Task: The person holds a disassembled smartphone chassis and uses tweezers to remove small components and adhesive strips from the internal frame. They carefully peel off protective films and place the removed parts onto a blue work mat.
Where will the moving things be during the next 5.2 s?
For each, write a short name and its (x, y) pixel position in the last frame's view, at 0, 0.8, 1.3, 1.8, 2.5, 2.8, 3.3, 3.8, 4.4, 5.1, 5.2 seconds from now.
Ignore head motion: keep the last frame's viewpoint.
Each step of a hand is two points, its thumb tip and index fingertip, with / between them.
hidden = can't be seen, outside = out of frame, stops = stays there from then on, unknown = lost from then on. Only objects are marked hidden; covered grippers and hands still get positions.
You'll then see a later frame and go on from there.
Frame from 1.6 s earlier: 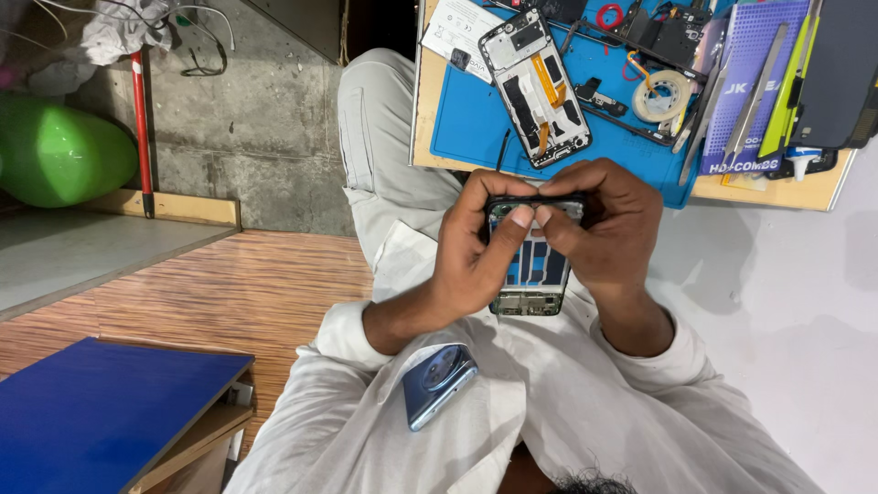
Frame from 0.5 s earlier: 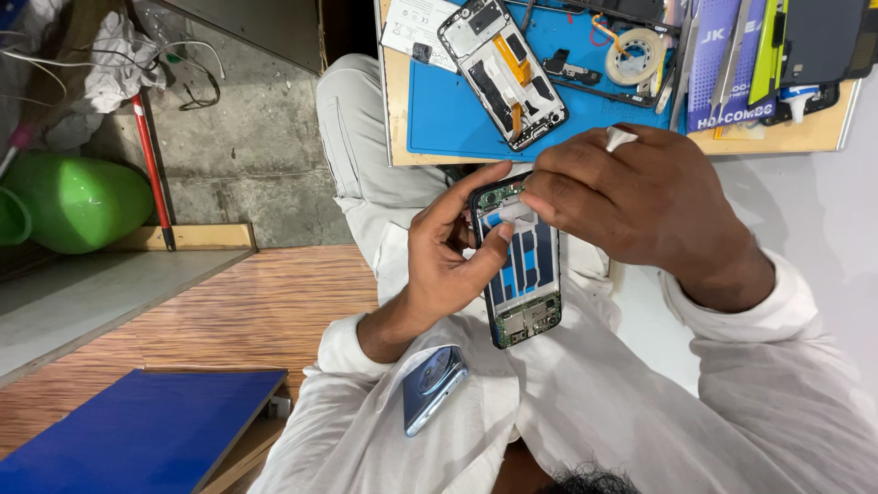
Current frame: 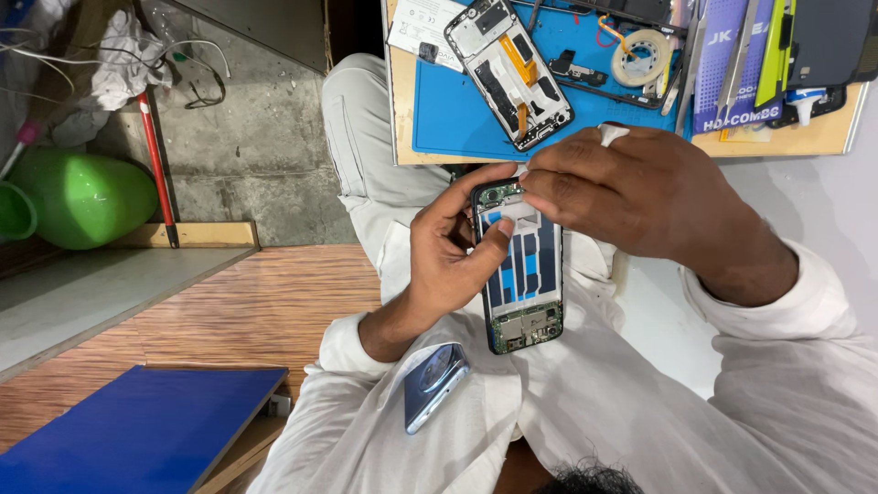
open smartphone chassis with green circuit boards and blue strips: (521, 266) (521, 266) (523, 264) (514, 259) (511, 227) (507, 246) (523, 267) (508, 264) (513, 257) (498, 259) (499, 258)
left hand: (508, 223)/(508, 168) (509, 226)/(507, 170) (511, 228)/(512, 173) (505, 224)/(505, 192) (520, 254)/(509, 233) (516, 251)/(508, 235) (487, 226)/(509, 174) (484, 199)/(502, 183) (479, 175)/(504, 157) stops
right hand: (535, 203)/(535, 186) (533, 213)/(534, 188) (535, 205)/(541, 188) (519, 214)/(543, 193) (523, 250)/(545, 230) (520, 250)/(540, 225) (533, 188)/(536, 168) (527, 190)/(530, 175) (527, 152)/(525, 147) (538, 129)/(541, 155) (536, 130)/(538, 158)

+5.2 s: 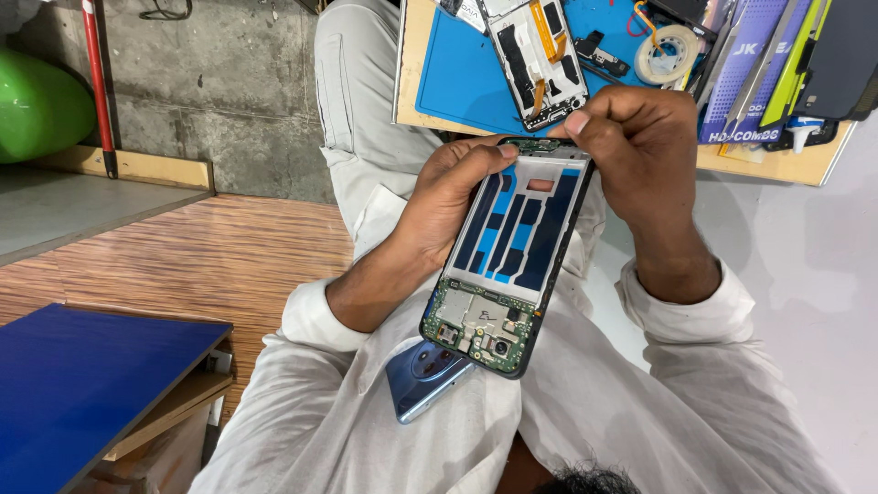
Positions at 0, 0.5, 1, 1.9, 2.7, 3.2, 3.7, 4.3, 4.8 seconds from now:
open smartphone chassis with green circuit boards and blue strips: (512, 247) (515, 251) (508, 253) (516, 263) (510, 267) (520, 244) (520, 232) (514, 238) (508, 225)
left hand: (510, 153)/(537, 146) (510, 155)/(539, 149) (508, 156)/(539, 158) (507, 160)/(541, 145) (507, 163)/(537, 155) (498, 158)/(524, 145) (515, 175)/(529, 156) (518, 181)/(514, 179) (508, 152)/(518, 150)
right hand: (577, 119)/(571, 150) (582, 116)/(573, 145) (581, 120)/(574, 152) (578, 125)/(573, 152) (581, 126)/(574, 155) (549, 159)/(556, 144) (549, 164)/(556, 138) (541, 171)/(551, 150) (539, 147)/(535, 132)

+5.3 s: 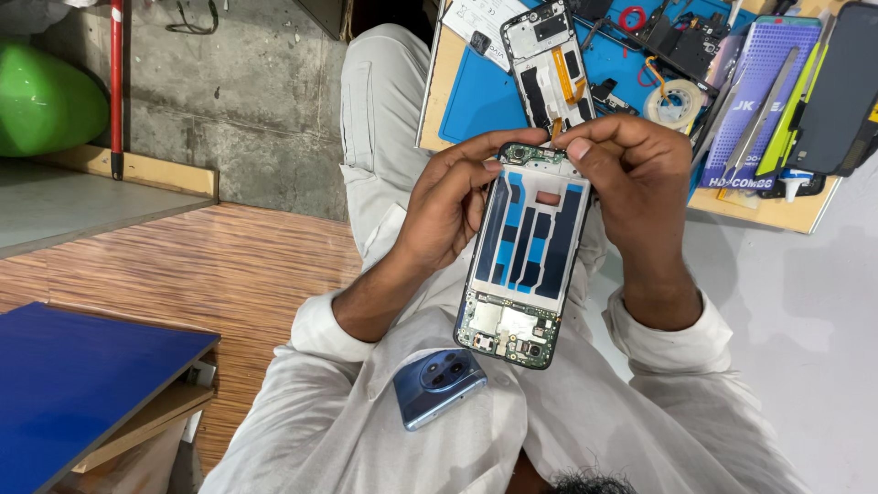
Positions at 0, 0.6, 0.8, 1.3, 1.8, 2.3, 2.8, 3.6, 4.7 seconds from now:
open smartphone chassis with green circuit boards and blue strips: (527, 250) (526, 258) (530, 258) (531, 267) (535, 272) (542, 253) (545, 215) (548, 229) (521, 249)
left hand: (492, 163)/(536, 135) (499, 177)/(538, 137) (500, 175)/(539, 136) (502, 184)/(538, 137) (507, 198)/(535, 134) (514, 223)/(546, 145) (548, 257)/(550, 229) (541, 238)/(542, 207) (511, 200)/(529, 171)
right hand: (577, 143)/(565, 142) (582, 141)/(568, 152) (583, 140)/(568, 149) (581, 145)/(571, 156) (582, 150)/(575, 159) (575, 195)/(578, 173) (566, 248)/(584, 226) (557, 226)/(579, 203) (549, 195)/(551, 181)

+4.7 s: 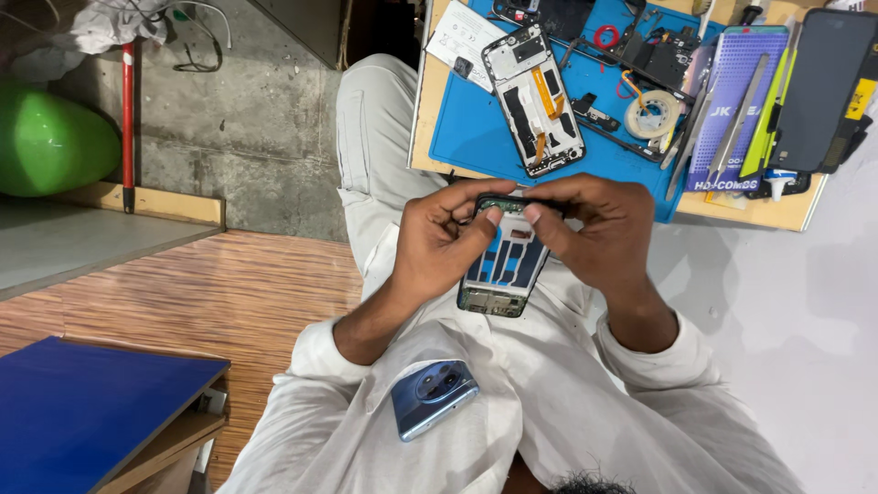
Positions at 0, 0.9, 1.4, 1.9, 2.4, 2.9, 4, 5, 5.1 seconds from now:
open smartphone chassis with green circuit boards and blue strips: (508, 261) (524, 278) (508, 272) (516, 264) (525, 262) (522, 276) (537, 230) (548, 169) (543, 170)
left hand: (495, 214)/(511, 185) (519, 261)/(516, 251) (511, 214)/(521, 191) (500, 202)/(515, 154) (492, 190)/(520, 156) (498, 211)/(519, 161) (514, 261)/(529, 254) (507, 276)/(520, 282) (511, 277)/(521, 280)
right hand: (532, 207)/(533, 194) (536, 257)/(559, 245) (553, 205)/(545, 200) (564, 173)/(554, 171) (568, 170)/(552, 173) (566, 175)/(557, 178) (552, 268)/(578, 249) (565, 281)/(574, 296) (564, 280)/(573, 294)

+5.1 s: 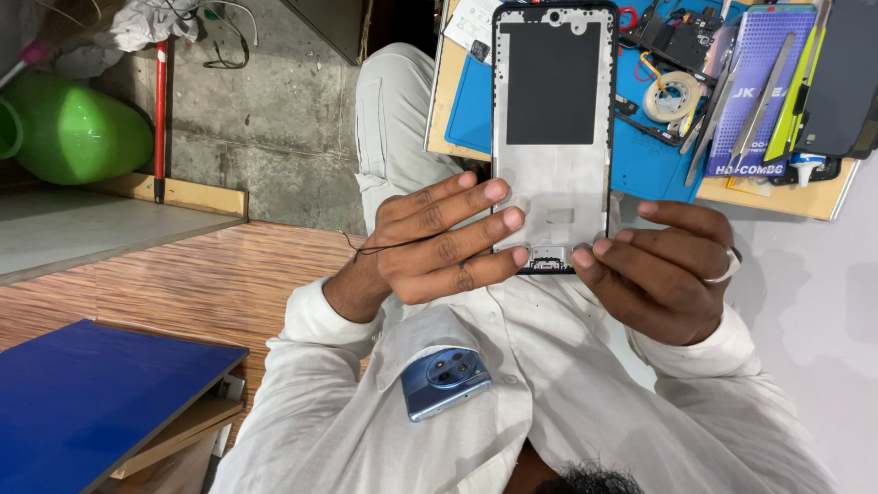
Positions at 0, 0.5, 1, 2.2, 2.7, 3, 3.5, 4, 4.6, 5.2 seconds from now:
open smartphone chassis with green circuit boards and blue strips: (551, 143) (547, 148) (540, 258) (543, 218) (531, 232) (526, 234) (514, 244) (507, 252) (489, 112) (492, 121)
left hand: (518, 252)/(527, 252) (518, 248)/(529, 243) (512, 177)/(523, 140) (532, 202)/(541, 168) (526, 215)/(540, 180) (527, 218)/(538, 183) (525, 222)/(539, 184) (519, 231)/(530, 213) (495, 194)/(496, 124) (513, 195)/(497, 133)
right hand: (572, 257)/(581, 269) (567, 247)/(580, 258) (582, 158)/(578, 147) (603, 181)/(630, 138) (567, 181)/(584, 135) (560, 189)/(578, 148) (564, 191)/(576, 169) (562, 209)/(556, 184) (584, 155)/(576, 141) (569, 159)/(561, 156)

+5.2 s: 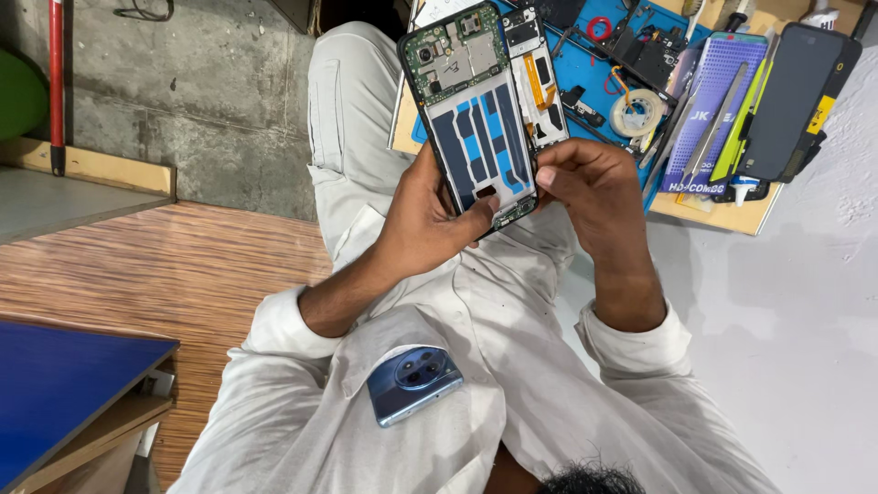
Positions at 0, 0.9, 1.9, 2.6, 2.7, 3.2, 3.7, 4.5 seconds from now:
open smartphone chassis with green circuit boards and blue strips: (472, 126) (492, 105) (515, 111) (466, 97) (468, 104) (463, 101) (457, 107) (475, 113)
left hand: (492, 203)/(479, 139) (497, 193)/(485, 116) (497, 221)/(487, 115) (498, 208)/(471, 136) (500, 209)/(472, 144) (496, 205)/(465, 132) (502, 206)/(463, 138) (506, 209)/(481, 152)
right hand: (544, 169)/(536, 165) (542, 172)/(550, 160) (539, 183)/(551, 177) (539, 191)/(553, 171) (536, 191)/(552, 170) (532, 206)/(526, 193) (519, 213)/(533, 202) (511, 176)/(546, 153)

